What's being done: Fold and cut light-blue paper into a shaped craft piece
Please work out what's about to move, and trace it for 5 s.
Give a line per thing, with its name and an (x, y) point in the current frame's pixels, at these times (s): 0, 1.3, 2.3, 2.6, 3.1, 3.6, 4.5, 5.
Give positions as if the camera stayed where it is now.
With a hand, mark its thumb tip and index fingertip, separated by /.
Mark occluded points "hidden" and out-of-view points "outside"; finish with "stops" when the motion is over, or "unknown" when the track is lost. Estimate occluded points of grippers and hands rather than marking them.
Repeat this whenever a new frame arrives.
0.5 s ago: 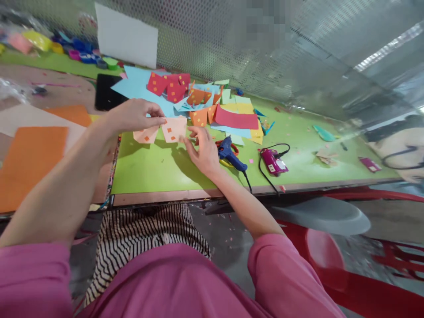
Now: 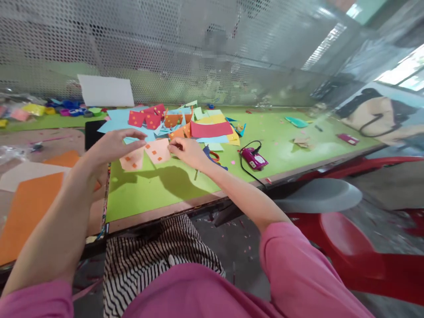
peach paper butterfly with orange dots: (146, 155) (127, 118) stops
large light-blue paper sheet: (123, 122) (123, 122) (123, 122) (123, 122) (123, 122) (123, 122) (144, 137) (138, 131)
left hand: (144, 142)/(144, 140) (135, 155)/(138, 162) (121, 186)/(127, 185) (103, 180)/(105, 192) (91, 143)/(97, 144) (145, 142)/(142, 142) (143, 137)/(137, 134) (141, 152)/(139, 145)
right hand: (168, 146)/(169, 151) (146, 185)/(147, 189) (151, 188)/(149, 191) (148, 193)/(147, 195) (148, 196)/(148, 199) (148, 198)/(150, 199) (147, 201)/(150, 201) (147, 202)/(149, 202)

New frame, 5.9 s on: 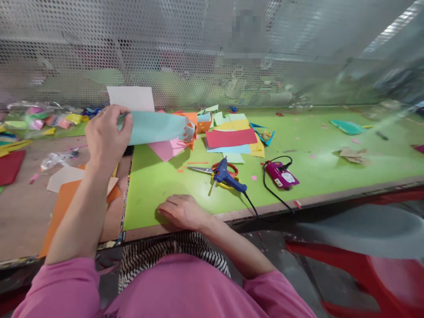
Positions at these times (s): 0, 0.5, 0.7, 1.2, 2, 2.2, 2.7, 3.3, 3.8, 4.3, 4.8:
peach paper butterfly with orange dots: (144, 131) (144, 131) (144, 131) (144, 131) (147, 136) (153, 156) (153, 156) (186, 155) (190, 142) stops
large light-blue paper sheet: (152, 127) (164, 165) (167, 170) (169, 166) (167, 161) (164, 166) (169, 174) (166, 164) (175, 149) (161, 158) (145, 185)
light-blue paper butterfly with orange dots: (180, 138) (180, 138) (180, 138) (190, 134) (208, 136) stops
folded dark-red paper piece: hidden (154, 146) (154, 146) (155, 144) (183, 133) (190, 130) stops
left hand: (129, 114)/(128, 111) (163, 180)/(161, 181) (163, 192)/(163, 195) (174, 188)/(177, 193) (165, 179)/(169, 181) (163, 183)/(169, 181) (135, 168)/(129, 148) (176, 152)/(172, 146) (179, 126)/(173, 118) (130, 167)/(132, 163) (138, 228)/(151, 219)
right hand: (159, 210)/(162, 210) (168, 201)/(167, 199) (176, 183)/(177, 177) (163, 146)/(157, 130) (166, 149)/(164, 141) (170, 187)/(165, 178) (183, 193)/(176, 191) (191, 174)/(185, 174) (200, 148)/(191, 147) (187, 183)/(179, 179) (178, 214)/(170, 205)

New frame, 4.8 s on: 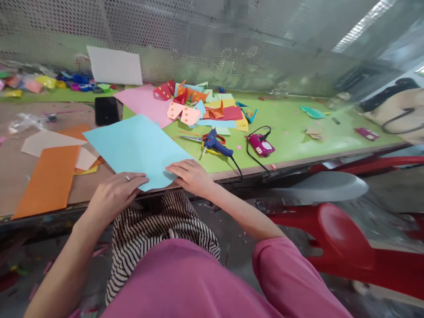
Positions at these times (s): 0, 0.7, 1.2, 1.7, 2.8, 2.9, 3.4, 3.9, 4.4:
large light-blue paper sheet: (139, 150) (138, 162) (144, 158) stops
left hand: (135, 184)/(147, 180) (142, 155)/(131, 160) (145, 149)/(132, 149) (148, 151)/(136, 150) (149, 149)/(137, 145) (150, 148)/(139, 142) (146, 147)/(140, 142) (146, 147)/(143, 141) (146, 149)/(153, 147)
right hand: (173, 176)/(165, 168) (183, 174)/(189, 175) (185, 177)/(192, 179) (189, 177)/(195, 183) (190, 182)/(185, 175) stops

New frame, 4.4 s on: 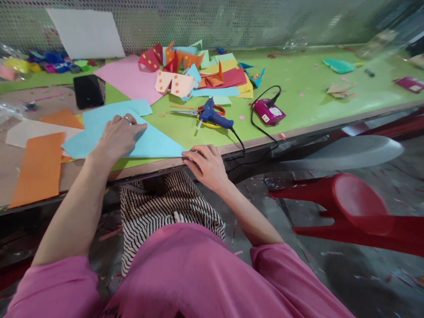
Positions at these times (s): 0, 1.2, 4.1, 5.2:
large light-blue paper sheet: (136, 140) (132, 136) (157, 127) (145, 116)
left hand: (136, 130)/(145, 128) (165, 145)/(142, 128) (160, 149)/(153, 116) (188, 144)/(179, 147)
right hand: (186, 160)/(182, 154) (185, 154)/(182, 145) (188, 165)/(187, 148) (192, 145)/(191, 150)

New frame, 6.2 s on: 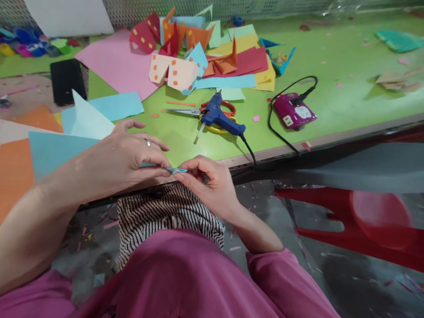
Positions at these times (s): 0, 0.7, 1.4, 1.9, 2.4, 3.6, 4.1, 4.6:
large light-blue paper sheet: (89, 146) (98, 147) (133, 169) (131, 171) (129, 151) (132, 147) (124, 143) (124, 146)
left hand: (169, 166)/(165, 177) (169, 164)/(161, 170) (125, 136)/(117, 137) (125, 134)/(117, 142) unknown
right hand: (173, 173)/(178, 175) (180, 171)/(185, 176) (206, 162)/(209, 165) (200, 162)/(205, 166) (196, 155)/(204, 164) (195, 171)/(192, 159) (197, 170)/(194, 158) (198, 168)/(194, 158)

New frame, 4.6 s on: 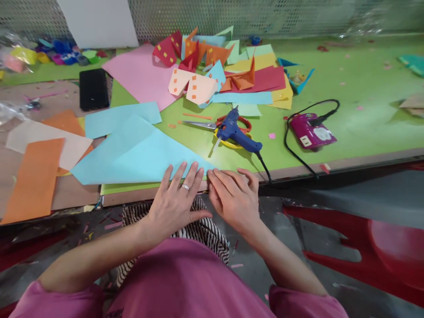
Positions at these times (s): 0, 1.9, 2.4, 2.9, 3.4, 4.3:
large light-blue paper sheet: (139, 155) outside outside outside (2, 137) (111, 99)
right hand: (210, 182)/(207, 172) (97, 142)/(107, 139) (79, 130)/(101, 139) (95, 134)/(110, 141) (108, 130)/(133, 136) unknown

